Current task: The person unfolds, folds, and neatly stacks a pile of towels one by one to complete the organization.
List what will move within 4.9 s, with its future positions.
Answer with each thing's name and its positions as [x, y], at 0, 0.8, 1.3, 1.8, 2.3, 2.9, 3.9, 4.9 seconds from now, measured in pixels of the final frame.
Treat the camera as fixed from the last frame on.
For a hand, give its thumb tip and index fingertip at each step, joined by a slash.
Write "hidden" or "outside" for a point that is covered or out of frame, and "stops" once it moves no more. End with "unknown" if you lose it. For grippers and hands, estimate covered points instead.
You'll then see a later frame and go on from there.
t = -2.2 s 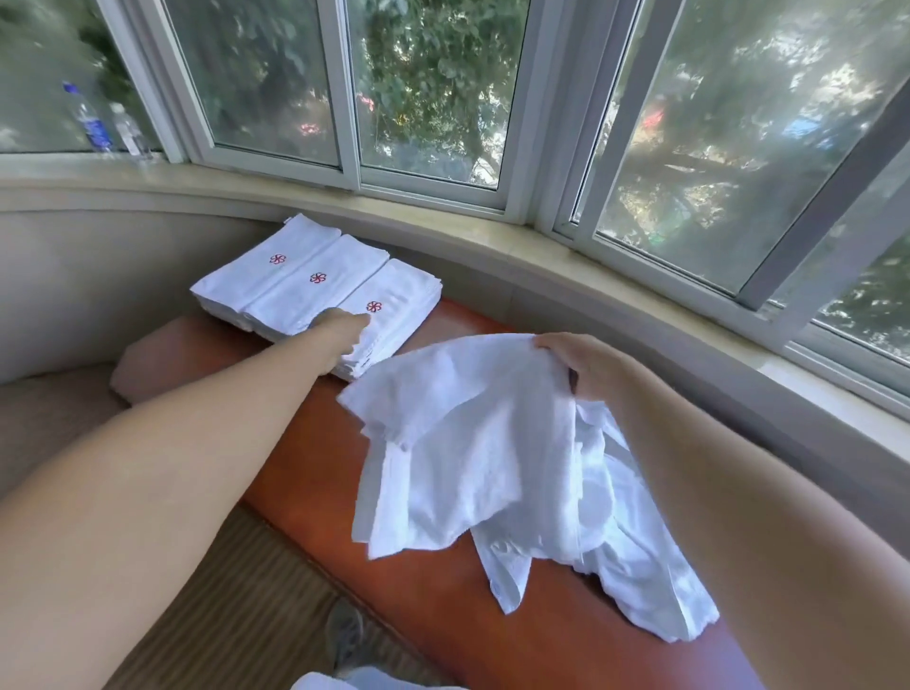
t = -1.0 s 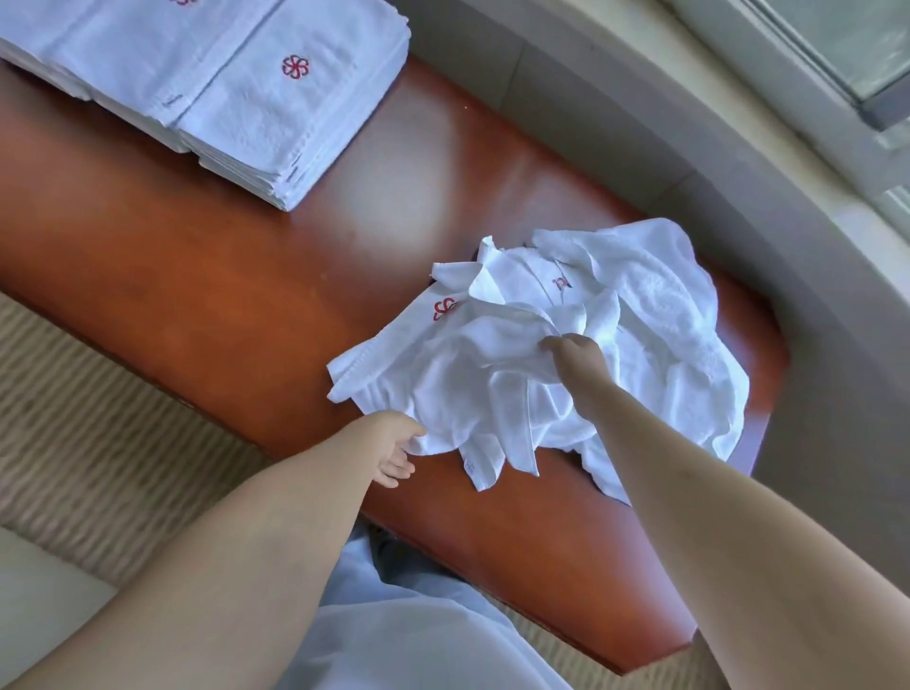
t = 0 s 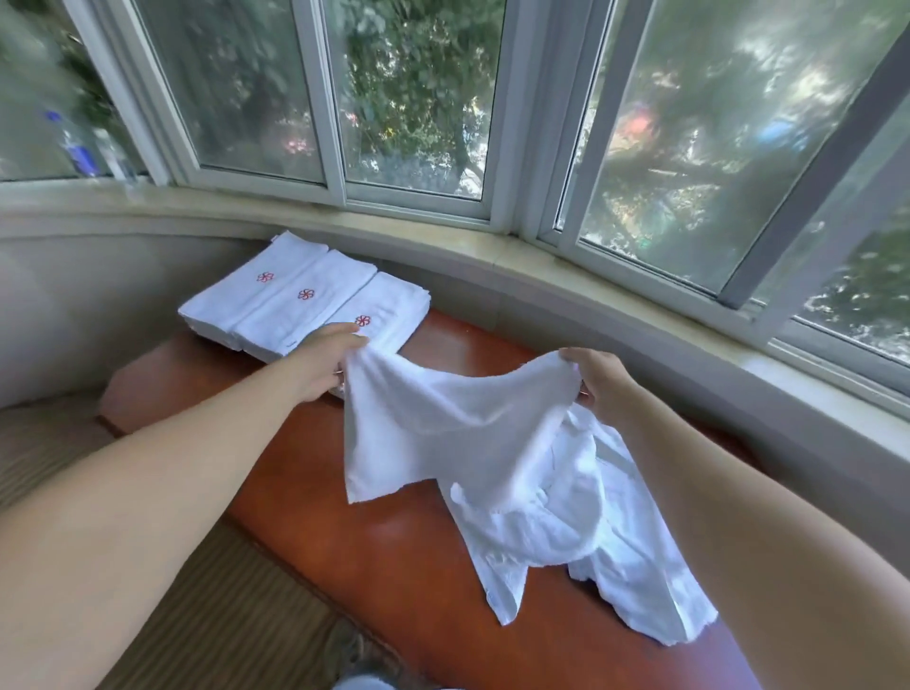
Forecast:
white towel with red flower: [462, 424] [475, 414] [470, 420] [463, 422] [464, 408] [418, 407] [367, 476] [384, 478]
left hand: [367, 342]/[364, 330] [342, 335]/[340, 340] [333, 373]/[337, 356] [305, 355]/[314, 349] [321, 353]/[328, 350] [273, 329]/[269, 346] [285, 464]/[287, 455] [269, 525]/[271, 528]
right hand: [558, 360]/[558, 366] [608, 358]/[610, 362] [624, 355]/[618, 342] [626, 360]/[615, 346] [619, 372]/[596, 366] [594, 375]/[583, 382] [445, 489]/[456, 476] [456, 555]/[468, 556]

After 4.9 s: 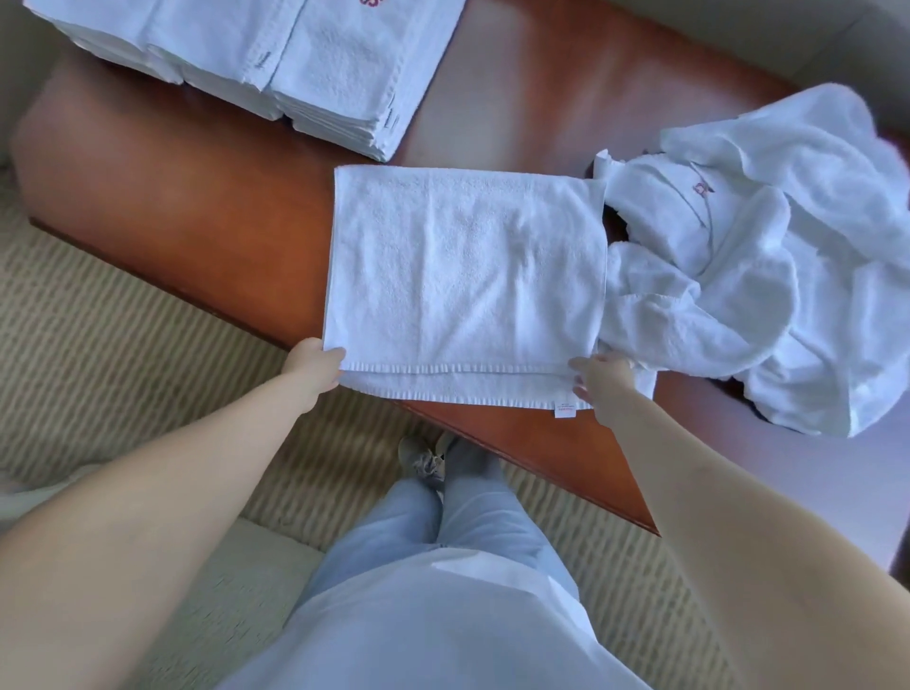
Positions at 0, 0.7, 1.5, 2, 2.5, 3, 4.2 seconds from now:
white towel with red flower: [466, 282] [459, 302] [462, 299] [462, 300] [459, 285] [458, 276] [434, 202]
left hand: [335, 352]/[339, 356] [319, 371]/[316, 375] [332, 378]/[327, 374] [330, 376]/[323, 383] [297, 324]/[289, 337] [258, 212]/[254, 212] [132, 65]/[147, 85]
right hand: [571, 366]/[583, 365] [589, 397]/[586, 394] [581, 404]/[585, 400] [590, 396]/[584, 404] [627, 360]/[623, 370] [700, 286]/[694, 265] [769, 128]/[738, 143]

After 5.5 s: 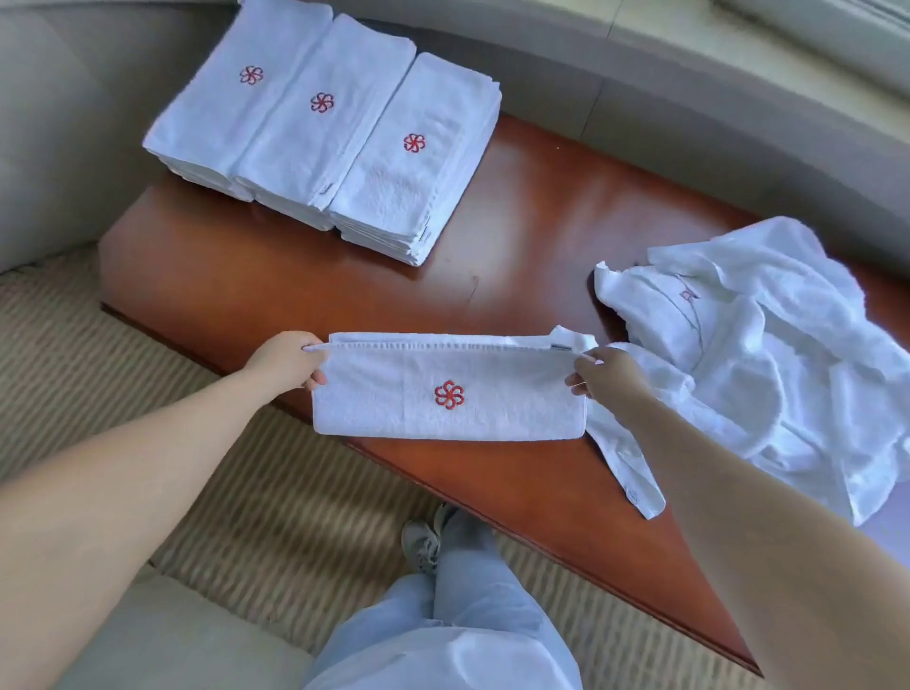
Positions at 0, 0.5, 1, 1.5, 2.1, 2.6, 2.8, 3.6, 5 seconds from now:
white towel with red flower: [449, 390] [452, 374] [448, 372] [449, 373] [447, 375] [455, 369] [454, 363] [466, 364] [238, 149]
left hand: [315, 355]/[325, 366] [335, 328]/[343, 336] [331, 339]/[335, 341] [434, 383]/[432, 354] [405, 396]/[395, 357] [479, 373]/[477, 349] [517, 357]/[527, 330] [527, 313]/[537, 323] [182, 12]/[197, 17]
right hand: [585, 366]/[573, 370] [575, 341]/[564, 352] [565, 329]/[561, 331] [481, 378]/[489, 347] [497, 381]/[502, 346] [572, 402]/[585, 400] [562, 399]/[575, 401] [557, 391]/[560, 387] [324, 64]/[331, 63]

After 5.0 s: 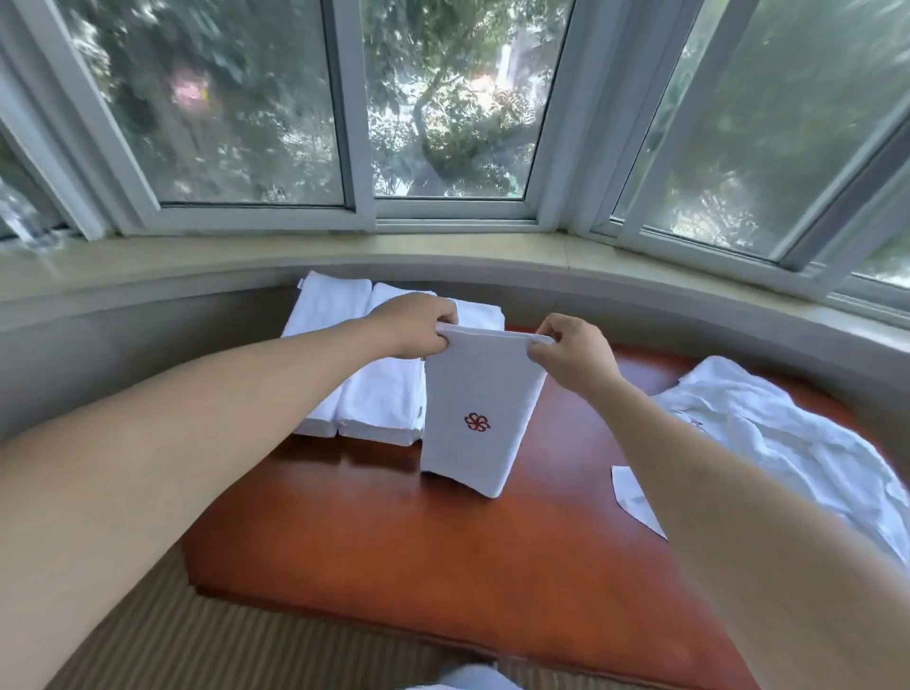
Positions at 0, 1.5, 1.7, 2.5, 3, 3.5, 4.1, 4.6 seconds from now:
white towel with red flower: [478, 413] [474, 330] [472, 334] [473, 343] [471, 355] [470, 353] [470, 357] [469, 362]
left hand: [436, 339]/[447, 340] [443, 279]/[451, 278] [444, 278]/[445, 264] [445, 393]/[441, 394] [435, 414]/[434, 412] [431, 413]/[419, 408] [459, 367]/[457, 356] [467, 329]/[463, 320]
right hand: [540, 353]/[543, 352] [511, 288]/[506, 285] [505, 287]/[504, 281] [496, 403]/[497, 411] [493, 423]/[494, 429] [497, 423]/[500, 424] [495, 368]/[505, 369] [488, 304]/[493, 315]

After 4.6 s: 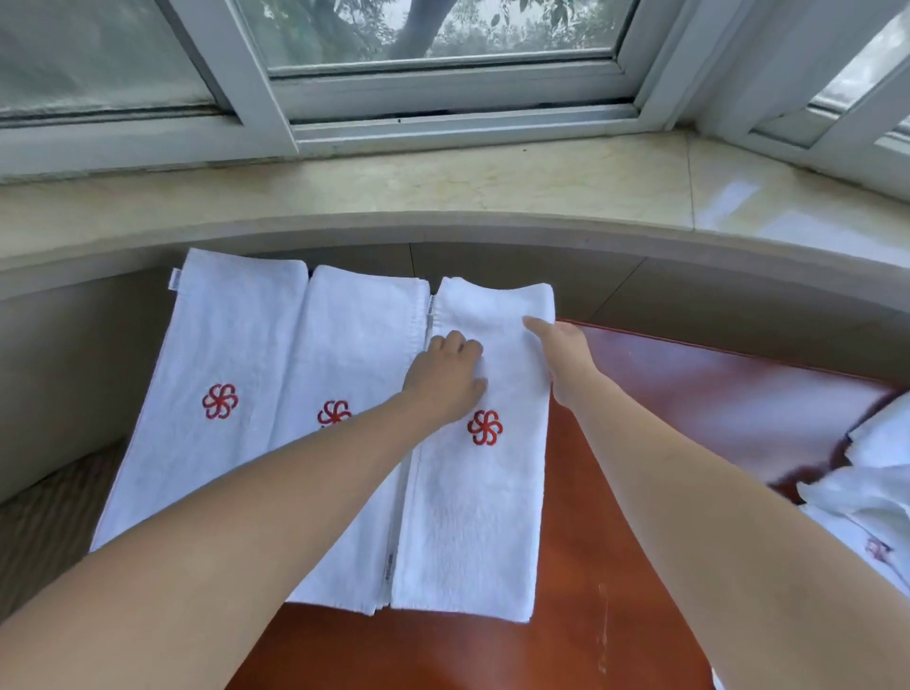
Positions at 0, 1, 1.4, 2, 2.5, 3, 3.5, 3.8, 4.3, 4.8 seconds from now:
left hand: [479, 377]/[474, 349] [463, 379]/[473, 341] [464, 383]/[466, 333] [417, 608]/[434, 551] outside outside outside outside outside outside
right hand: [522, 322]/[530, 331] [541, 311]/[553, 297] [504, 400]/[504, 352] [483, 645]/[480, 576] outside outside outside outside outside outside

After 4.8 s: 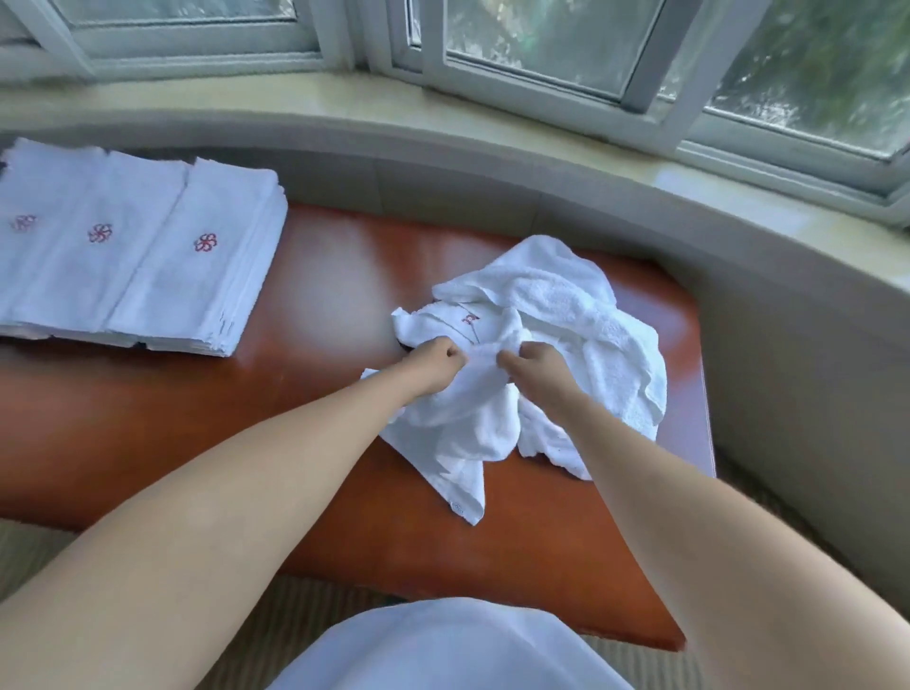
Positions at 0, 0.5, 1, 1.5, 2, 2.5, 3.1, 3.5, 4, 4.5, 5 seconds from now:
white towel with purple flower: [462, 405] [379, 389] [368, 399] [363, 388] [362, 372] [382, 361] [370, 379] [374, 416] [355, 427] [363, 453] [362, 457]
left hand: [461, 355]/[449, 368] [295, 387]/[294, 377] [329, 459]/[317, 464] [307, 440]/[295, 454] [238, 376]/[224, 382] [258, 363]/[244, 369] [351, 376]/[344, 385] [306, 431]/[303, 434] [259, 478]/[263, 481] [243, 475]/[247, 474] [245, 479]/[249, 479]
right hand: [504, 361]/[524, 372] [420, 370]/[419, 373] [423, 457]/[427, 453] [406, 398]/[414, 408] [447, 300]/[453, 310] [462, 277]/[468, 282] [331, 456]/[313, 432] [434, 453]/[426, 453] [425, 406]/[410, 377] [439, 464]/[442, 468] [403, 409]/[404, 399]

